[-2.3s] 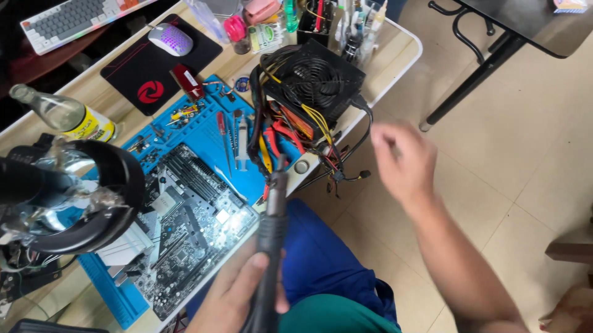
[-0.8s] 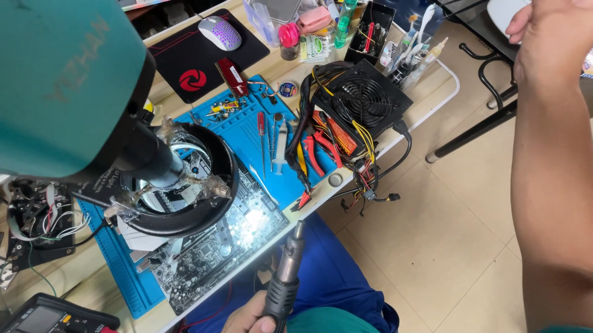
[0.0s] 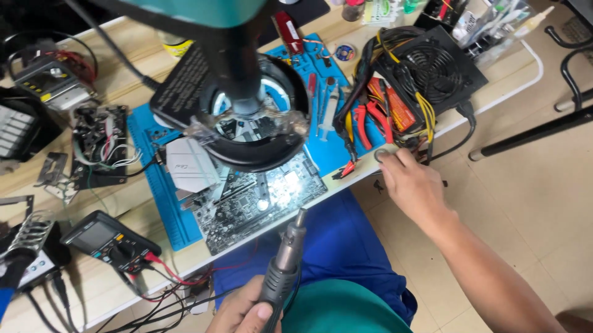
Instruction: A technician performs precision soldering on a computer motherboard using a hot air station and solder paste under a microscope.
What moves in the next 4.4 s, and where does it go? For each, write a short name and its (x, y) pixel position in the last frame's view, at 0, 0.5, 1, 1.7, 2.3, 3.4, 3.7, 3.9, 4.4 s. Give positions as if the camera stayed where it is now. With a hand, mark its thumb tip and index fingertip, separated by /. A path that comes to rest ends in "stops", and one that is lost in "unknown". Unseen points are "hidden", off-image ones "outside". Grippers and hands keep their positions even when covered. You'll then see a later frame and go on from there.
black hot air gun: (276, 289) (267, 302) (268, 297) (269, 297) (271, 298) (283, 300) (285, 283) (296, 269) (379, 212)
black tweezers: (321, 104) hidden hidden hidden hidden hidden hidden (346, 127) hidden
left hand: (268, 299)/(288, 303) (259, 310)/(282, 290) (259, 309)/(281, 292) (261, 308)/(283, 285) (263, 311)/(280, 298) (279, 308)/(292, 305) (283, 294)/(287, 301) (294, 278)/(300, 286) (382, 216)/(371, 220)
right hand: (382, 166)/(382, 156) (359, 124)/(356, 127) (372, 99)/(357, 90) (321, 87)/(328, 90) (335, 47)/(327, 57) (357, 91)/(352, 88) (354, 102)/(349, 106) (341, 122)/(343, 125) (371, 264)/(420, 241)

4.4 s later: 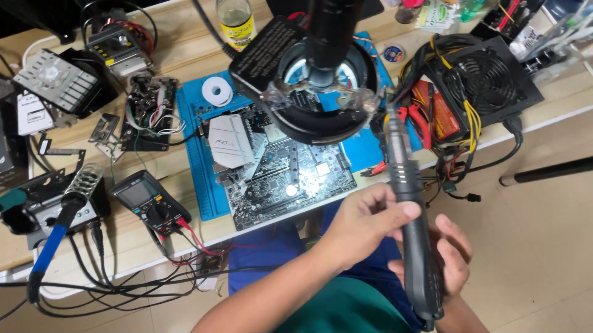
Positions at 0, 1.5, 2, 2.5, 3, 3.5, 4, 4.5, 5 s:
black hot air gun: (410, 208) (432, 226) (386, 162) (376, 159) (381, 161) (384, 163) (396, 147) (369, 148) (360, 152)
black tweezers: hidden (277, 151) (278, 150) (269, 153) (262, 149) (243, 162) (245, 159) (246, 163) (242, 165)
left hand: (415, 211)/(401, 214) (284, 153)/(284, 146) (286, 151)/(286, 144) (280, 152)/(279, 149) (270, 153)/(271, 145) (244, 163)/(244, 157) (245, 158)/(248, 160) (243, 161)/(245, 160) (242, 166)/(245, 162)
right hand: (393, 260)/(448, 243) (412, 237)/(430, 206) (346, 175)/(359, 145) (343, 176)/(350, 159) (352, 181)/(362, 166) (352, 180)/(356, 164) (349, 162)/(354, 142) (333, 160)/(343, 142) (329, 165)/(339, 133)

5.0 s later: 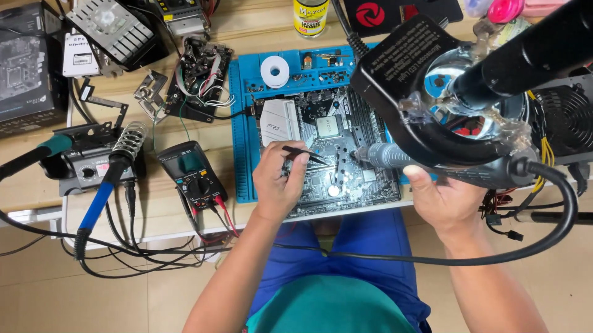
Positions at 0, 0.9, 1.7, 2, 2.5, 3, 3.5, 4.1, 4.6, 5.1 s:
black hot air gun: (445, 168) (438, 172) (439, 172) (440, 173) (450, 181) (438, 177) (447, 169) (440, 170) stops
right hand: (408, 175)/(420, 143) (406, 176)/(421, 147) (408, 175)/(425, 146) (410, 175)/(423, 149) (412, 182)/(417, 155) (408, 186)/(416, 176) (415, 175)/(431, 152) (407, 177)/(421, 147) stops

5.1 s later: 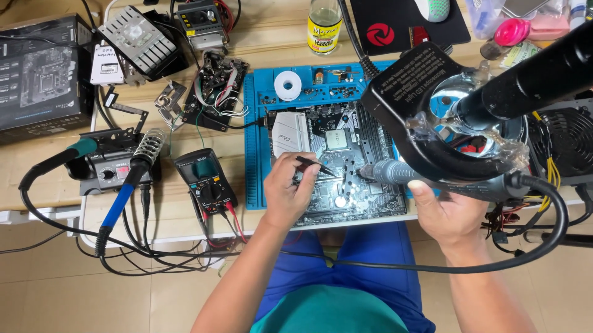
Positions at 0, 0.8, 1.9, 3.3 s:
right hand: (413, 186)/(426, 160) (412, 188)/(425, 160) (412, 187)/(425, 162) (422, 192)/(425, 187)

